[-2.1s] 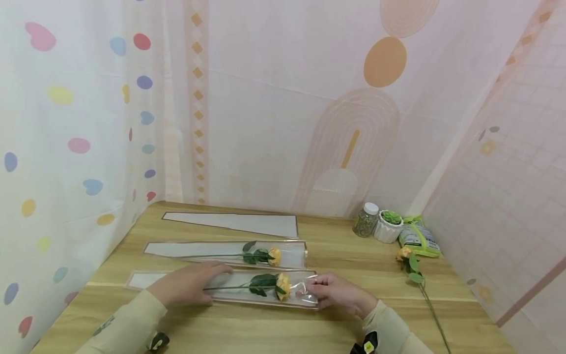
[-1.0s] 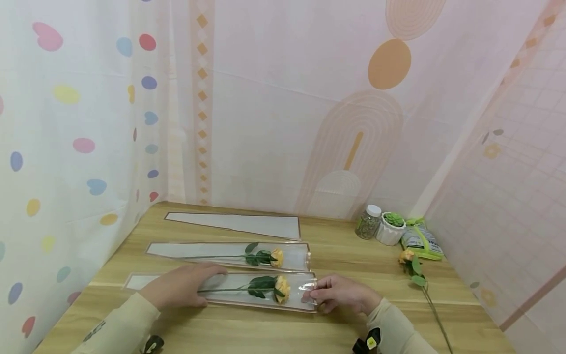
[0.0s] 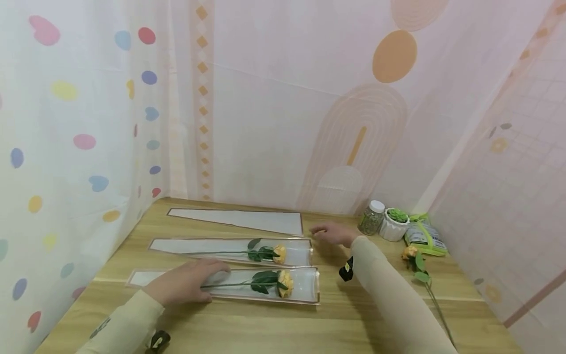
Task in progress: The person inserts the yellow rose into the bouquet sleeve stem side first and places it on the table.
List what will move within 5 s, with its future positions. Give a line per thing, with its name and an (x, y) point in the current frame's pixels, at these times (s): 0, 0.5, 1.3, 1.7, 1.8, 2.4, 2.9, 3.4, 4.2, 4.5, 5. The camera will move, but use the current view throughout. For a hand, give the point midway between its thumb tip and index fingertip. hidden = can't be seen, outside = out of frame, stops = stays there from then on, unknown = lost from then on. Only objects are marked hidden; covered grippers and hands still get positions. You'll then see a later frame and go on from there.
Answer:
white bouquet sleeve with gold trim: (248, 219) (247, 219) (250, 223) (251, 224) (251, 224) (259, 222) (262, 219) (266, 215) (274, 209) (271, 206) (260, 203)
left hand: (210, 282) (210, 282) (211, 284) (211, 284) (211, 284) (212, 285) (212, 283) (219, 258) (259, 210) (246, 205) (218, 202)
right hand: (299, 230) (288, 224) (297, 223) (295, 218) (296, 218) (295, 215) (298, 218) (292, 216) (280, 206) (285, 205) (290, 207)

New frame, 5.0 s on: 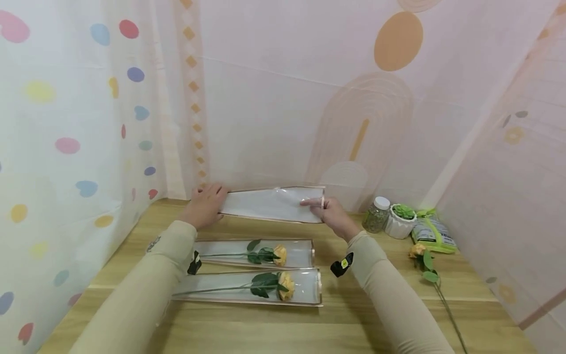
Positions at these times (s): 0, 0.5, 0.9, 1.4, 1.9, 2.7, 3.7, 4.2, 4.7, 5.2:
white bouquet sleeve with gold trim: (258, 204) (253, 203) (238, 205) (239, 207) (236, 208) (232, 212) (232, 214) (229, 219) (230, 216) hidden
left hand: (215, 202) (214, 199) (259, 207) (270, 210) (270, 209) (268, 214) (268, 215) (265, 212) (265, 210) unknown
right hand: (290, 206) (285, 216) (276, 210) (278, 211) (282, 211) (280, 212) (275, 218) (270, 210) (283, 205) unknown

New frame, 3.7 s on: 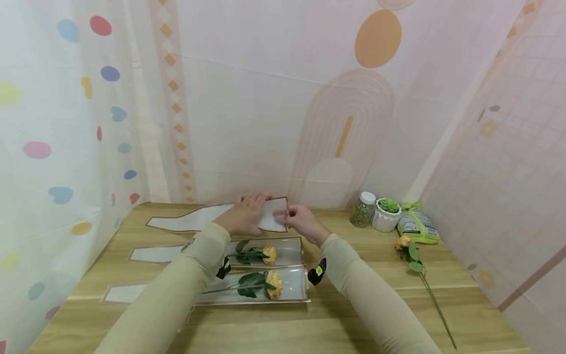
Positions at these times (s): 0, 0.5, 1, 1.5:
right hand: (263, 217) (258, 210) (271, 204) unknown

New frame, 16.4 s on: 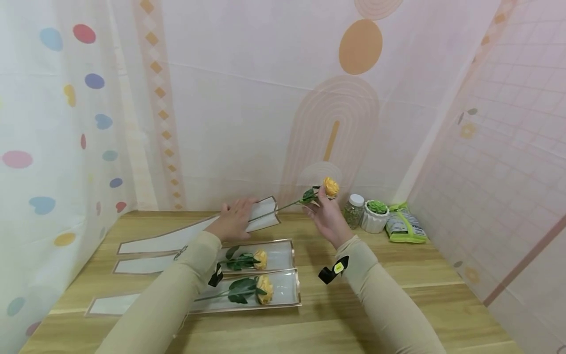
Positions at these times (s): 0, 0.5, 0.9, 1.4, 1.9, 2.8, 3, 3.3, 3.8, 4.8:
yellow rose with stem: (301, 201) (301, 200) (300, 201) (301, 201) (297, 204) (293, 210) (291, 210) (289, 211) (282, 212) (277, 215)
right hand: (309, 184) (315, 183) (319, 182) (317, 183) (313, 187) (307, 198) (306, 198) (301, 199) (295, 201) (289, 209)

